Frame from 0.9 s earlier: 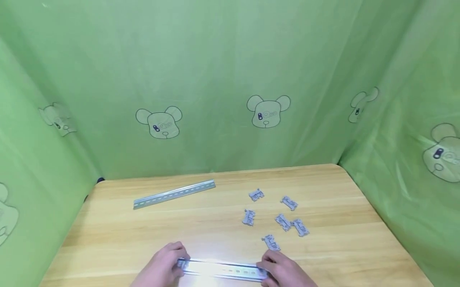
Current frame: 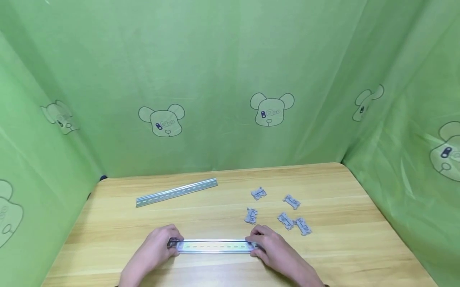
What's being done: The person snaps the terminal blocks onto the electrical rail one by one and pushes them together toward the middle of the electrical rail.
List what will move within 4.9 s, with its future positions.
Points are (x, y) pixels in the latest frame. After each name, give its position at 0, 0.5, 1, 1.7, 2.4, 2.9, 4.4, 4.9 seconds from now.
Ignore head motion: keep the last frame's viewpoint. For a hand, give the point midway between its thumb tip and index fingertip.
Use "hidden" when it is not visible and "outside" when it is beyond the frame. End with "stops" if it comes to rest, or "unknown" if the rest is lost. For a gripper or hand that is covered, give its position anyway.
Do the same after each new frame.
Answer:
slotted metal rail: (216, 246) (226, 239) stops
gray terminal block: (279, 243) (279, 243) (279, 243) (279, 243) (284, 236) (282, 232) (275, 234) (274, 235)
left hand: (193, 245) (205, 238) stops
right hand: (258, 243) (268, 236) (268, 236) (294, 222) (292, 235) (290, 231) (284, 235) (285, 236)

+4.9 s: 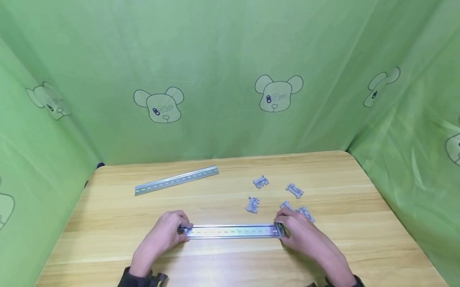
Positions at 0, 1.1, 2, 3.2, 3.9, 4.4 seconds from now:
gray terminal block: (280, 230) (279, 231) (258, 229) (224, 229) (212, 230) (212, 230)
right hand: (288, 228) (285, 230) (266, 226) (232, 226) (221, 228) (224, 224)

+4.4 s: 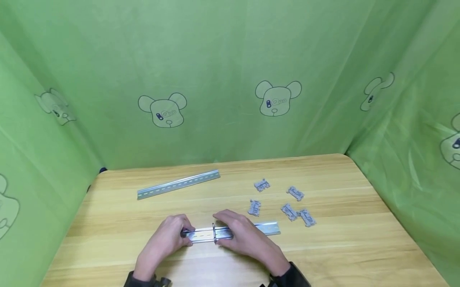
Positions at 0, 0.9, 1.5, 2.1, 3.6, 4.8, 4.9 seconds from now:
gray terminal block: (254, 207) (254, 207) (254, 207) (255, 208) (274, 224) stops
right hand: (227, 227) (265, 203) (275, 202) (264, 206) (283, 223) (278, 224) (279, 225)

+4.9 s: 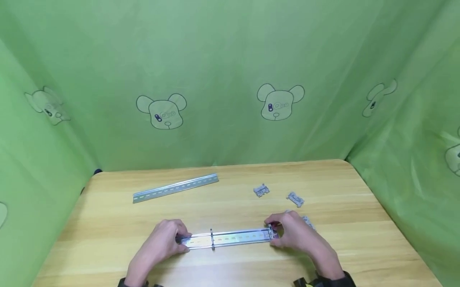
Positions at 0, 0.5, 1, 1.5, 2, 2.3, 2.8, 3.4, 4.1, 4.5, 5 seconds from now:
gray terminal block: (271, 233) (272, 233) (267, 233) (253, 235) (240, 236) (235, 237) (220, 238) (215, 239) stops
right hand: (279, 233) (278, 233) (273, 233) (259, 233) (249, 234) (243, 235) (229, 235) (225, 236) (278, 214) (301, 218) (295, 218)

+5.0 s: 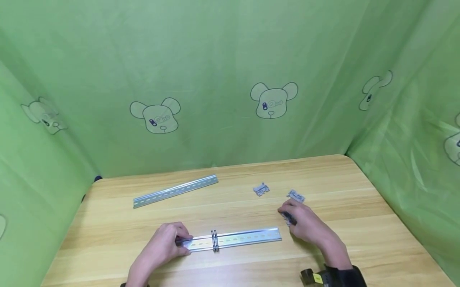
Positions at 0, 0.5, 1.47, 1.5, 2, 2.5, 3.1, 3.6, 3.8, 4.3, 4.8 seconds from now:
gray terminal block: (213, 241) (213, 241) (213, 241) (213, 241) (213, 241) (213, 241) (213, 241) (213, 241) (213, 240) (215, 240) (224, 238)
gray terminal block: (216, 241) (216, 241) (216, 241) (216, 241) (216, 241) (216, 241) (216, 241) (216, 241) (216, 240) (218, 240) (226, 238)
gray terminal block: (288, 218) (278, 226) (275, 232) (275, 232) (259, 235) (235, 238) (222, 240) (219, 239) (219, 240) (221, 240) (229, 238)
right hand: (295, 216) (287, 222) (285, 231) (285, 231) (269, 233) (245, 234) (231, 236) (226, 237) (224, 237) (225, 238) (233, 237)

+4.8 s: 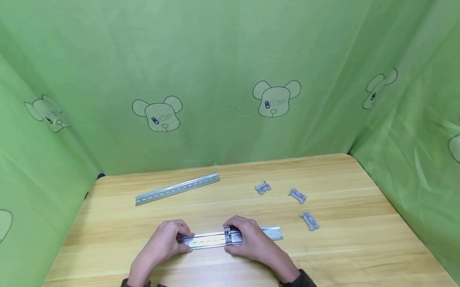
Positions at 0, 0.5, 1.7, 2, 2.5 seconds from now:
slotted metal rail: (230, 238) (230, 238) (195, 232) (188, 223) hidden
gray terminal block: (226, 236) (224, 238) (190, 231) (183, 222) hidden
gray terminal block: (228, 236) (226, 238) (192, 231) (185, 222) hidden
gray terminal block: (230, 236) (229, 238) (195, 231) (188, 222) hidden
left hand: (205, 241) (205, 241) (167, 234) (160, 226) unknown
right hand: (235, 235) (241, 233) (251, 225) (243, 217) unknown

